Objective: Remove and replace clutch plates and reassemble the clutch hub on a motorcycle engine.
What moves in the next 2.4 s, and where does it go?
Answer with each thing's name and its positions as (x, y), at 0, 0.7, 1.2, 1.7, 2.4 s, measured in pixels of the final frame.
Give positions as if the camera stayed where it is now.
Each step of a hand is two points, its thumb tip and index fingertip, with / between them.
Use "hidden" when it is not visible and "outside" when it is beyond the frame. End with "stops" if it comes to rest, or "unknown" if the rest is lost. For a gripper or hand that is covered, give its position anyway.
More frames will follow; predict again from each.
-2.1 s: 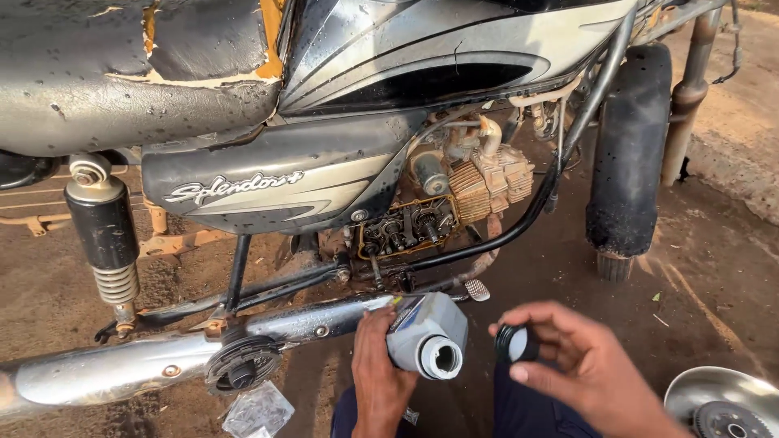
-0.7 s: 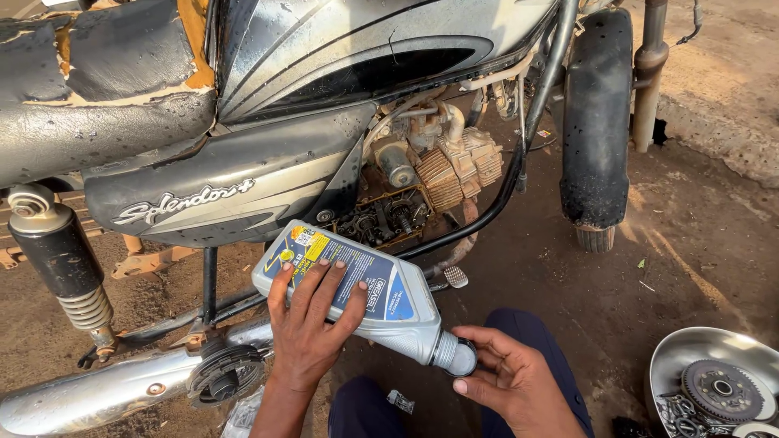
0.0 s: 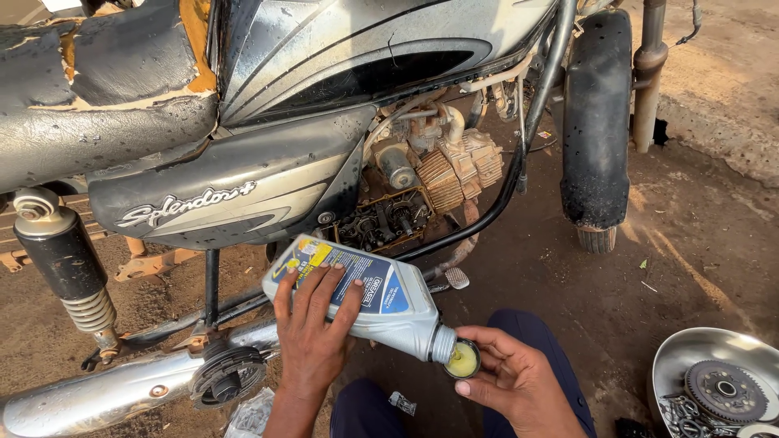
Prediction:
grey engine oil bottle: (363, 297) (455, 328) (463, 328) (462, 312) (494, 304)
black bottle cap: (461, 359) (496, 303) (488, 298) (528, 287) (555, 346)
left hand: (361, 312)/(361, 286) (468, 355)/(427, 313) (469, 357)/(431, 314) (483, 341)/(438, 301) (508, 319)/(483, 289)
right hand: (461, 383)/(455, 330) (496, 328)/(489, 283) (491, 324)/(479, 277) (531, 314)/(525, 269) (547, 357)/(564, 339)

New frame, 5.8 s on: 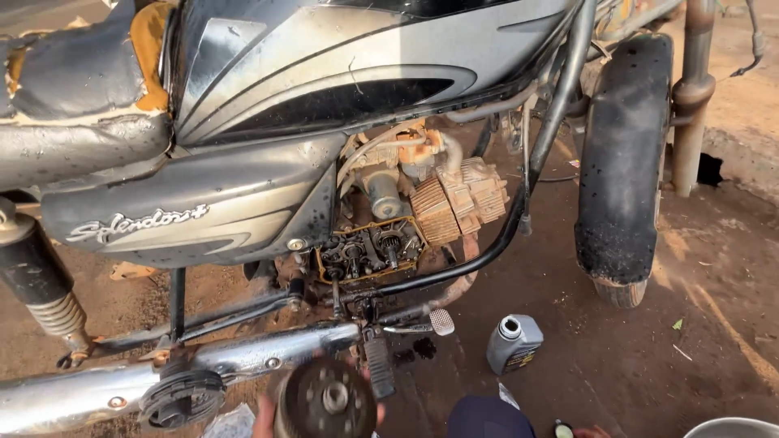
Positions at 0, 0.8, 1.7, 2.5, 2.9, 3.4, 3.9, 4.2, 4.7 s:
clutch basket with ring gear: (327, 400) (305, 273) (302, 292) (307, 288) (312, 281) (314, 281) (312, 283) (307, 284) (280, 298)
left hand: (266, 368)/(321, 331) (317, 258)/(355, 253) (321, 260)/(357, 247) (326, 261)/(358, 252) (330, 256)/(360, 253) (332, 255)/(361, 254) (332, 257)/(363, 255) (330, 257)/(359, 260) (312, 261)/(335, 264)
right hand: (593, 410)/(574, 407) (390, 308)/(367, 275) (393, 320)/(367, 289) (391, 316)/(366, 290) (390, 313)/(368, 280) (390, 314)/(371, 282) (391, 318)/(370, 288) (394, 305)/(380, 281) (363, 277)/(369, 236)

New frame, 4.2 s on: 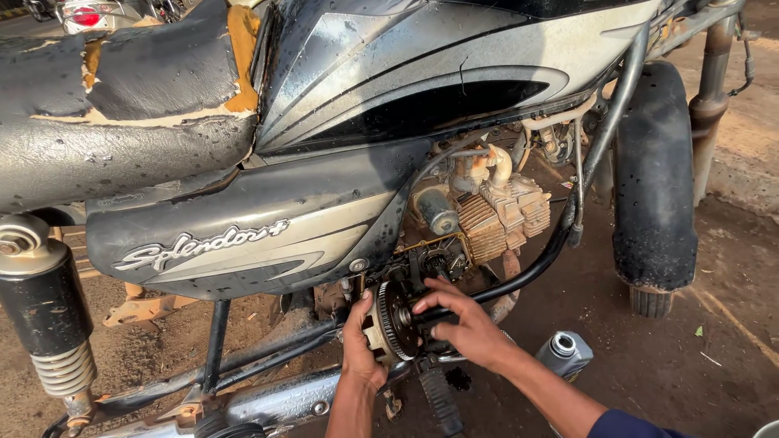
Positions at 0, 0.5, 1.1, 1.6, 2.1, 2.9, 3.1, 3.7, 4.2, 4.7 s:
clutch basket with ring gear: (392, 320) (383, 338) (388, 337) (386, 334) (391, 333) (403, 302) (406, 297) (402, 289) stops
left hand: (366, 293)/(392, 294) (354, 299)/(371, 301) (363, 298)/(373, 303) (360, 298)/(376, 302) (361, 300)/(367, 309) (370, 304)/(378, 313) (369, 306)/(379, 310) (382, 294)/(369, 301) (409, 304)/(373, 285) (414, 304)/(378, 278)
right hand: (436, 337)/(416, 314) (396, 311)/(395, 267) (401, 310)/(393, 273) (408, 315)/(393, 276) (412, 306)/(414, 280) (428, 292)/(426, 267) (433, 289)/(429, 264) (428, 282)/(427, 262) (428, 287)/(436, 274) (430, 282)/(436, 275)

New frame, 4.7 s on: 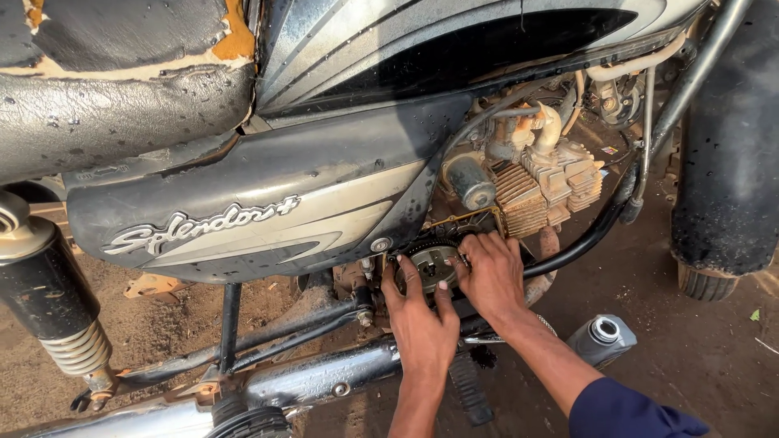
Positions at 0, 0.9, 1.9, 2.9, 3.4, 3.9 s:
left hand: (438, 291)/(400, 260) (427, 295)/(389, 265) (476, 319)/(443, 280) outside unknown
right hand: (456, 265)/(463, 259) (450, 262)/(459, 258) (454, 273)/(468, 225) outside outside outside

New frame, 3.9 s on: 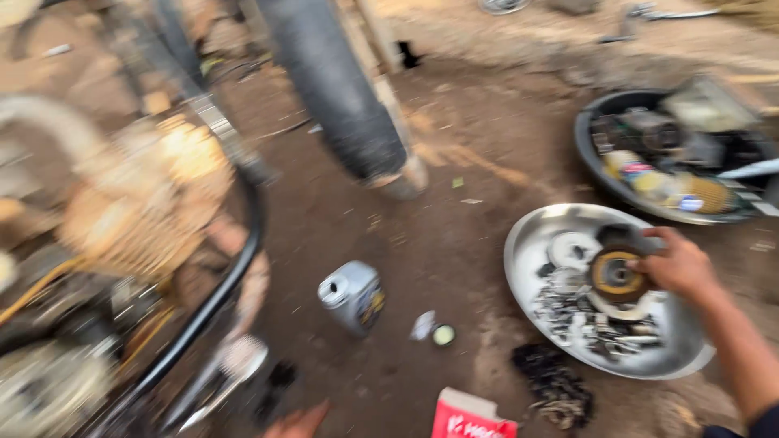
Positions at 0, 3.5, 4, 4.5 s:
brown centrifugal clutch disc: (618, 275) (536, 247) stops
right hand: (633, 267)/(649, 237) (566, 294)/(556, 272) (562, 299)/(555, 273) (555, 286)/(562, 264)

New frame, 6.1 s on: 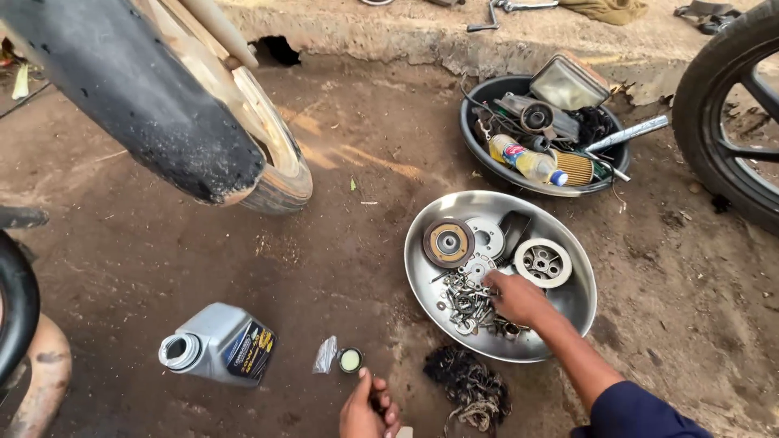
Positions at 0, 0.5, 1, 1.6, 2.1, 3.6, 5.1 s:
small metal bushing: (377, 403) (363, 417) (378, 423) (357, 424) outside (385, 429) hidden
left hand: (361, 371)/(380, 387) (350, 391)/(364, 392) (373, 406)/(374, 382) (368, 420)/(364, 390) (362, 413)/(367, 398) (374, 395)/(388, 418) (366, 408)/(380, 426)
right hand: (496, 298)/(485, 282) (503, 307)/(492, 284) (468, 314)/(452, 284) (520, 309)/(507, 285) (470, 285)/(467, 278) (481, 312)/(468, 306) (482, 264)/(493, 257)

